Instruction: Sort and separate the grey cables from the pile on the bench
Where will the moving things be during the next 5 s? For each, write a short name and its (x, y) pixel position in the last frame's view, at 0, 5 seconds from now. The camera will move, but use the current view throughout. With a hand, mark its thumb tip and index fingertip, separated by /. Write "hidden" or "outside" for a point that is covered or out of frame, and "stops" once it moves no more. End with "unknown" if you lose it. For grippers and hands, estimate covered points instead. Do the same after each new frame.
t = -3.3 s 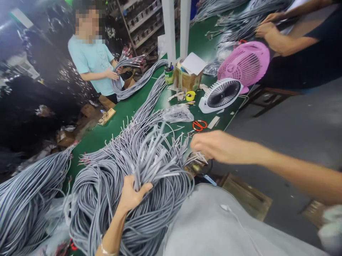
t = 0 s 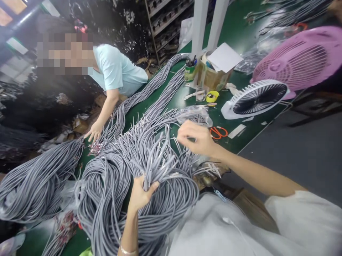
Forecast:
bundle of grey cables: (152, 174) (186, 192)
left hand: (157, 180)/(150, 187) (203, 221)/(178, 199)

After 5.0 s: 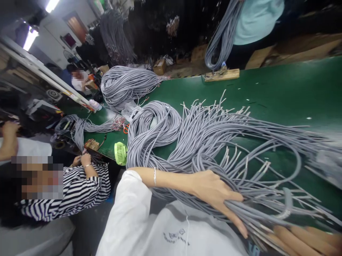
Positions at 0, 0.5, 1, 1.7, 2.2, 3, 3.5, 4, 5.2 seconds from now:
bundle of grey cables: (240, 203) (215, 179) (218, 181) (190, 150) (200, 157) (211, 172) (212, 170) (219, 174) (226, 188)
left hand: (235, 232)/(219, 193) (212, 192)/(194, 173) (208, 188)/(189, 171) (186, 148)/(182, 152) (201, 159)/(188, 158) (210, 183)/(192, 171) (215, 180)/(196, 168) (216, 177)/(200, 169) (221, 195)/(206, 180)

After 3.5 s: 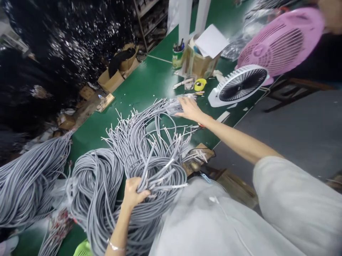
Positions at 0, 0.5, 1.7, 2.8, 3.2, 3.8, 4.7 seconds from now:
bundle of grey cables: (147, 181) (151, 180) (156, 189) (162, 187) (142, 173) (147, 185) hidden
left hand: (150, 191)/(143, 191) (148, 190)/(145, 187) (156, 203)/(151, 194) (171, 203)/(155, 195) (140, 177)/(133, 189) (151, 194)/(145, 195) unknown
right hand: (174, 114)/(176, 105) (177, 169)/(166, 169) (188, 191)/(192, 197) (187, 178)/(201, 178) (228, 122)/(232, 129) (182, 115)/(198, 124) (188, 111)/(191, 108)

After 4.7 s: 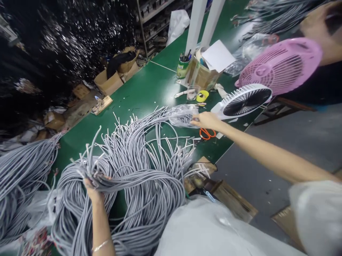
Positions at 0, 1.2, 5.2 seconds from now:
bundle of grey cables: hidden (147, 122) (119, 179)
right hand: (192, 122)/(194, 119) (148, 131)/(150, 129) (337, 145)/(301, 147)

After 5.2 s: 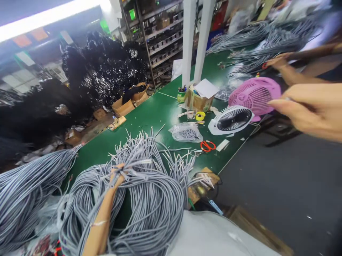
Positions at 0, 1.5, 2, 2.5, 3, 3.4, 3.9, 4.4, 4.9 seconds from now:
bundle of grey cables: (131, 174) (163, 167) (144, 168) (155, 166) (157, 165) (156, 165) (148, 161) (134, 166) (148, 179)
left hand: (140, 163)/(136, 168) (158, 171)/(159, 164) (142, 163)/(142, 160) (147, 165)/(150, 161) (152, 164)/(154, 159) (150, 164)/(152, 159) (144, 158)/(145, 154) (131, 160)/(125, 156) (159, 205)/(160, 203)

